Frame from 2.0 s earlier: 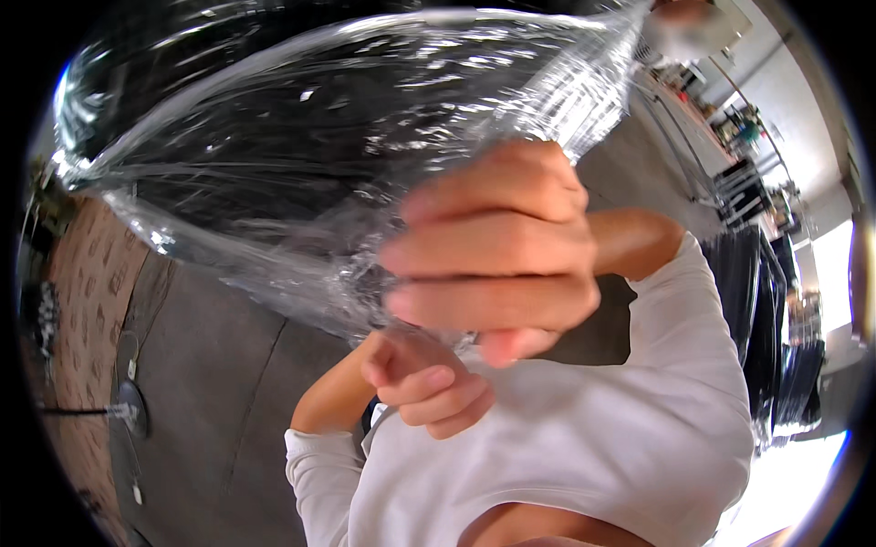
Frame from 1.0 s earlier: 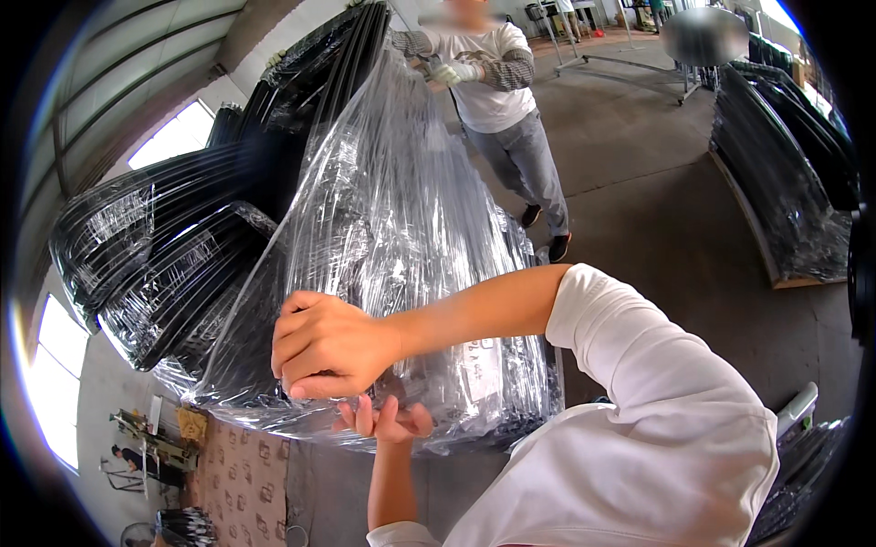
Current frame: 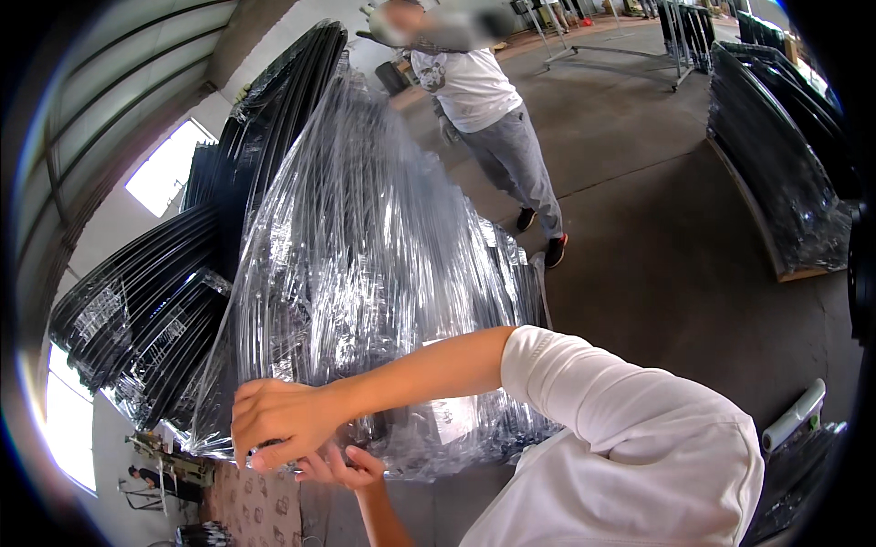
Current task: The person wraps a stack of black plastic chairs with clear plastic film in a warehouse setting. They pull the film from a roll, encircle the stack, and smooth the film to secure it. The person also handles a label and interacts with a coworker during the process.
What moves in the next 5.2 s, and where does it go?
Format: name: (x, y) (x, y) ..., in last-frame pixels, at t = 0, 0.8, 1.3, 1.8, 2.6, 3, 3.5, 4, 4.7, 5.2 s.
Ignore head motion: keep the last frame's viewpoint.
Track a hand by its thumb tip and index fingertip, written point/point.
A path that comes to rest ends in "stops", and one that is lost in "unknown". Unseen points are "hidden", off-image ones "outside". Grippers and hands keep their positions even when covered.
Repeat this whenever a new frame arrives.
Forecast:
clear plastic stretch film: (363, 280) (358, 259) stops
left hand: (345, 449)/(324, 440) (299, 390)/(275, 398) (257, 149)/(231, 152) (232, 147)/(209, 165) (262, 142)/(242, 159) (249, 167)/(226, 175) (240, 168)/(217, 177) (252, 155)/(230, 165) (285, 180)/(247, 173) (282, 198)/(244, 185)
right hand: (261, 467)/(254, 462) (324, 90)/(317, 75) (280, 55)/(280, 65) (257, 66)/(258, 73) (287, 91)/(273, 83) (295, 94)/(282, 78) (295, 99)/(283, 75) (317, 107)/(302, 87) (328, 103)/(309, 84) (549, 3)/(543, 6)

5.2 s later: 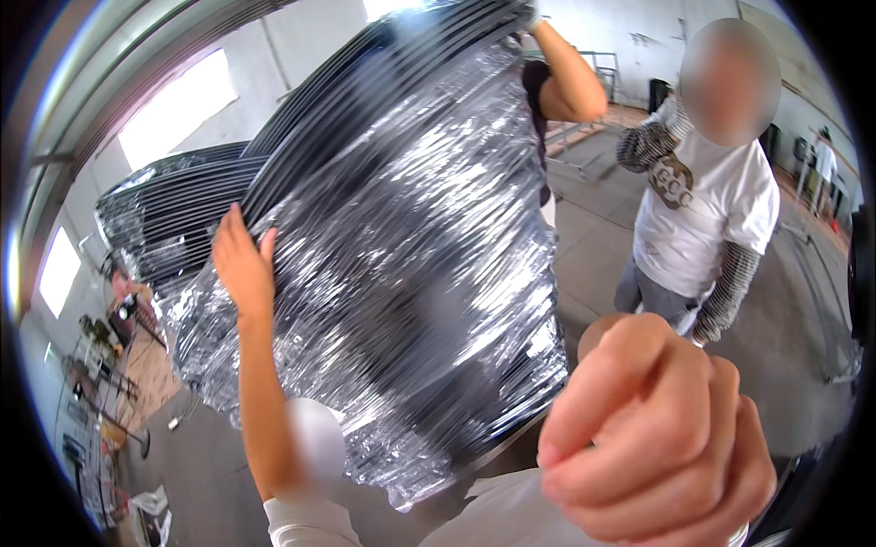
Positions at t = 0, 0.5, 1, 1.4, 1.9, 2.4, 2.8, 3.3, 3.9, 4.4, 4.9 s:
clear plastic stretch film: (397, 280) (397, 280) (397, 280) (397, 280) (397, 280) (268, 350) (325, 319) (335, 305) (374, 291) stops
left hand: (271, 227)/(233, 204) (264, 196)/(233, 180) (270, 188)/(236, 179) (267, 181)/(236, 175) (242, 207)/(232, 207) (203, 272)/(213, 281) (233, 298)/(200, 275) (202, 315)/(187, 285) (170, 302)/(174, 291) (166, 306)/(169, 289) (195, 278)/(196, 266)
right hand: outside/(601, 543) (664, 523)/(645, 526) (404, 269)/(381, 267) (325, 220)/(308, 204) (278, 221)/(255, 195) (224, 231)/(232, 217) (327, 186)/(286, 131) (294, 201)/(259, 145) (298, 157)/(291, 124) (248, 163)/(273, 149) (249, 173)/(267, 157)

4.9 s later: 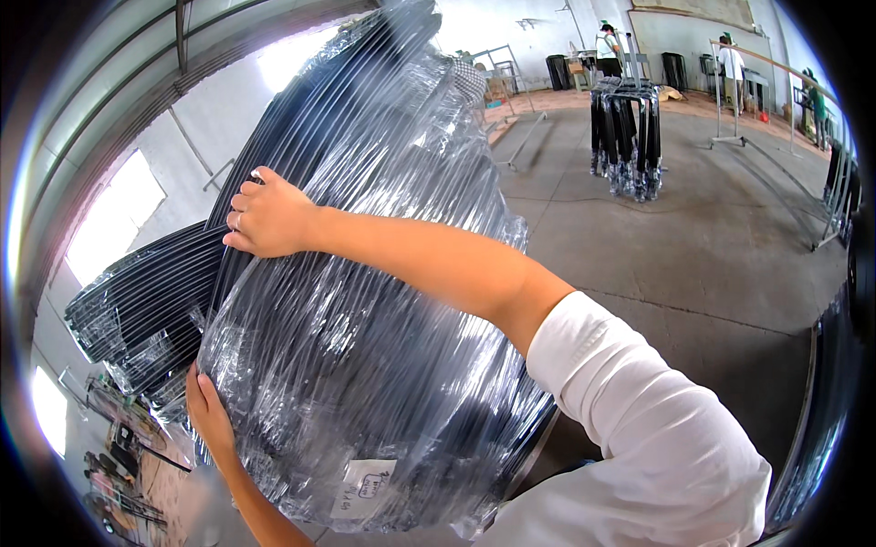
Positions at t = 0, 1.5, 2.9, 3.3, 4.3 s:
clear plastic stretch film: (376, 328) (376, 328) (382, 383) (382, 388) (337, 451)
left hand: (198, 374)/(193, 362) (198, 394)/(184, 384) (222, 453)/(210, 451) (230, 446)/(216, 439) (213, 471)/(207, 455)
right hand: (230, 241)/(242, 222) (285, 267)/(254, 234) unknown

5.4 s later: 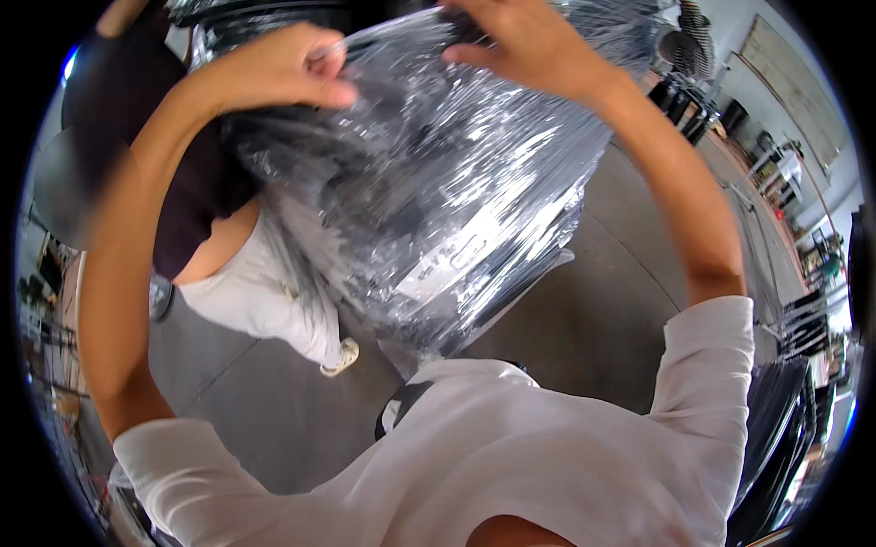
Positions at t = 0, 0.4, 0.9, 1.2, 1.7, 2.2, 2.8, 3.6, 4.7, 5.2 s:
clear plastic stretch film: (431, 178) (473, 160) (524, 168) stops
left hand: (345, 110)/(322, 81) (338, 157)/(310, 91) (337, 83)/(345, 24) (334, 220)/(395, 99) (593, 334)/(762, 189) (479, 99)/(479, 38) (453, 128)/(432, 57) (533, 344)/(533, 321) (623, 307)/(620, 282) (519, 327)/(502, 300)
right hand: (459, 58)/(460, 15) (448, 94)/(444, 25) (441, 112)/(435, 30) (441, 110)/(437, 31) (505, 47)/outside (492, 95)/(523, 32) (540, 101)/(540, 59) (583, 314)/(570, 290) (643, 274)/(629, 257) (538, 234)/(521, 202)

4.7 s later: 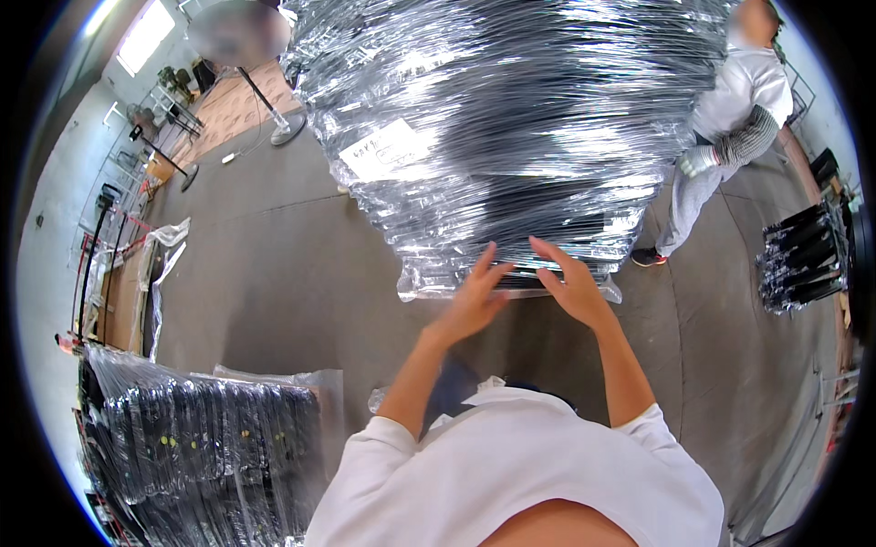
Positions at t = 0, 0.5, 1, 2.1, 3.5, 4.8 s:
left hand: (505, 295)/(514, 264) (395, 231)/(397, 203) (352, 70)/(331, 36) (365, 309)/(367, 298) (121, 411)/(113, 410) (354, 187)/(361, 152)
right hand: (539, 272)/(532, 242) (428, 155)/(419, 123) (418, 70)/(409, 34) (431, 276)/(420, 272) (277, 314)/(278, 293) (362, 178)/(371, 162)

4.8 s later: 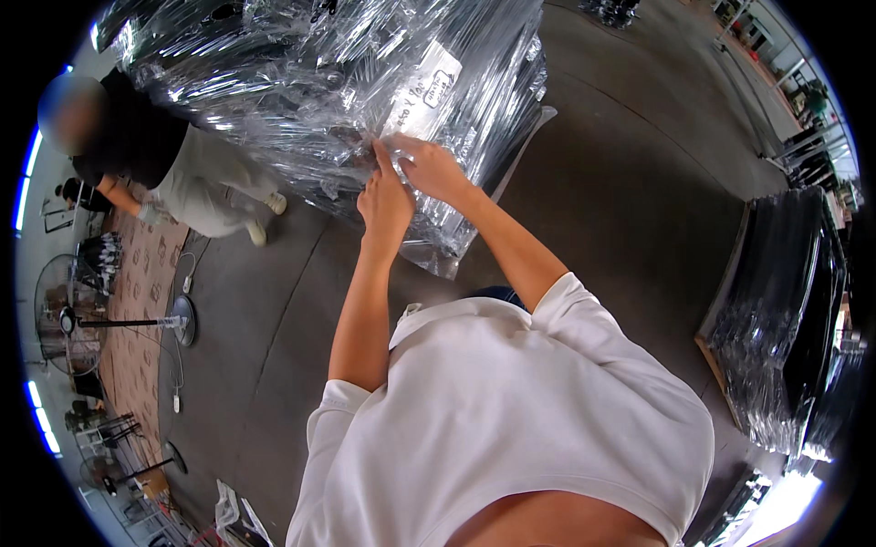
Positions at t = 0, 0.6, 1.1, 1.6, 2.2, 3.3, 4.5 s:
left hand: (399, 184)/(372, 141) (414, 181)/(382, 143) (419, 172)/(376, 143) (444, 120)/(467, 107) (443, 86)/(453, 79) (428, 185)/(398, 160) (451, 179)/(423, 173)
right hand: (404, 161)/(393, 140) (428, 267)/(419, 260) (450, 222)/(439, 215) (464, 147)/(456, 138) (400, 158)/(381, 128) (444, 121)/(424, 113) (409, 140)/(370, 133)

